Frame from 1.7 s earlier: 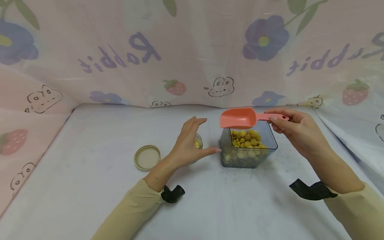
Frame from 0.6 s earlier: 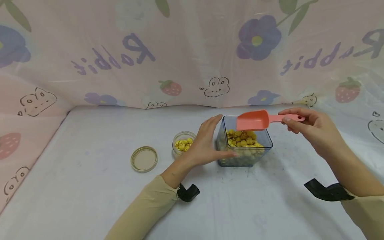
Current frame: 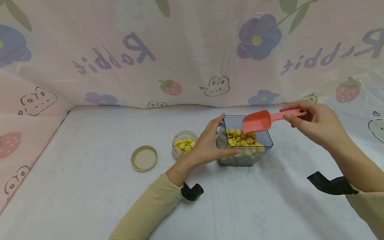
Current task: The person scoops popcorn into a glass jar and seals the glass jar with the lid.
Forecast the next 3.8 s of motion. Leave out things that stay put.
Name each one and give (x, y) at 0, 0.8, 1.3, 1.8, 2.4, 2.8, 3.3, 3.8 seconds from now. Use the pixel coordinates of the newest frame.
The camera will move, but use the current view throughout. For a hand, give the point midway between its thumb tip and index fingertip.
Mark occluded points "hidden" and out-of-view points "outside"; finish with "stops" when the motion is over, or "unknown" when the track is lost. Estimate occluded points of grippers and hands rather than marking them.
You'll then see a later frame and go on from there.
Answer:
pink plastic scoop: (265, 120) (255, 128) (248, 132) (249, 134) (247, 136) (249, 136) (252, 133) (253, 132)
scoopful of yellow popcorn: hidden hidden hidden hidden (233, 142) (234, 141) (235, 137) (237, 133)
right hand: (287, 114) (271, 123) (264, 126) (265, 129) (259, 133) (264, 131) (269, 130) (272, 130)

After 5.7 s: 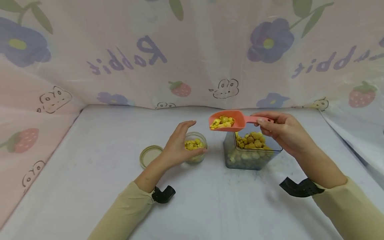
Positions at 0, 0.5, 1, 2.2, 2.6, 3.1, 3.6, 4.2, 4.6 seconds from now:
pink plastic scoop: (236, 121) (227, 124) (221, 128) (218, 131) (220, 130) (225, 127) (235, 121) (256, 120) (262, 122)
scoopful of yellow popcorn: (223, 123) (214, 126) (210, 131) (195, 141) (192, 141) (192, 141) hidden hidden hidden
left hand: (203, 136) (198, 140) (196, 142) (197, 143) (196, 143) (196, 143) (198, 141) (205, 134) (202, 136)
right hand: (257, 120) (247, 122) (240, 124) (233, 127) (236, 126) (243, 123) (256, 120) (281, 121) (286, 122)

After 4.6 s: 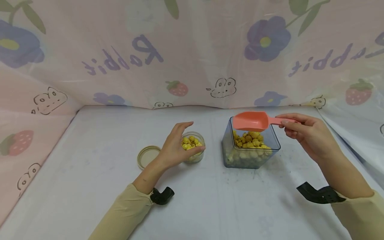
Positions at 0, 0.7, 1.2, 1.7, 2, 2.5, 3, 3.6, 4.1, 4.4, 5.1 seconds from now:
pink plastic scoop: (260, 121) (254, 131) (253, 131) (251, 132) (251, 135) stops
right hand: (283, 121) (272, 127) (270, 129) (267, 132) (266, 135) (267, 136) (274, 120) (266, 113) (236, 127) (223, 134) (204, 148)

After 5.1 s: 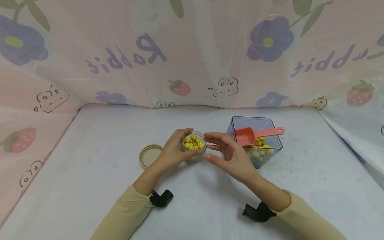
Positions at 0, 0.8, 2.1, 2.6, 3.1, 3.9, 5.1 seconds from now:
beige round jar lid: (151, 156) (151, 156) (151, 156) (151, 156) (151, 156) (151, 156) (161, 153)
left hand: (198, 140) (198, 140) (198, 141) (193, 138) (180, 147) (161, 153) (158, 154)
right hand: (207, 147) (204, 145) (196, 147) stops

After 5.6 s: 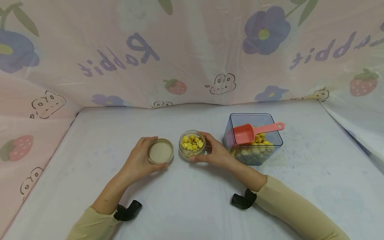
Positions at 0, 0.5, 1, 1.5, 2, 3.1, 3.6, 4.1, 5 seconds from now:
beige round jar lid: (161, 151) (164, 148) (164, 145) (165, 141) (167, 138) (181, 136) (186, 137) (187, 138) (189, 139)
left hand: (163, 153) (167, 149) (166, 145) (166, 142) (172, 138) (186, 136) (191, 138) (192, 138) (194, 140)

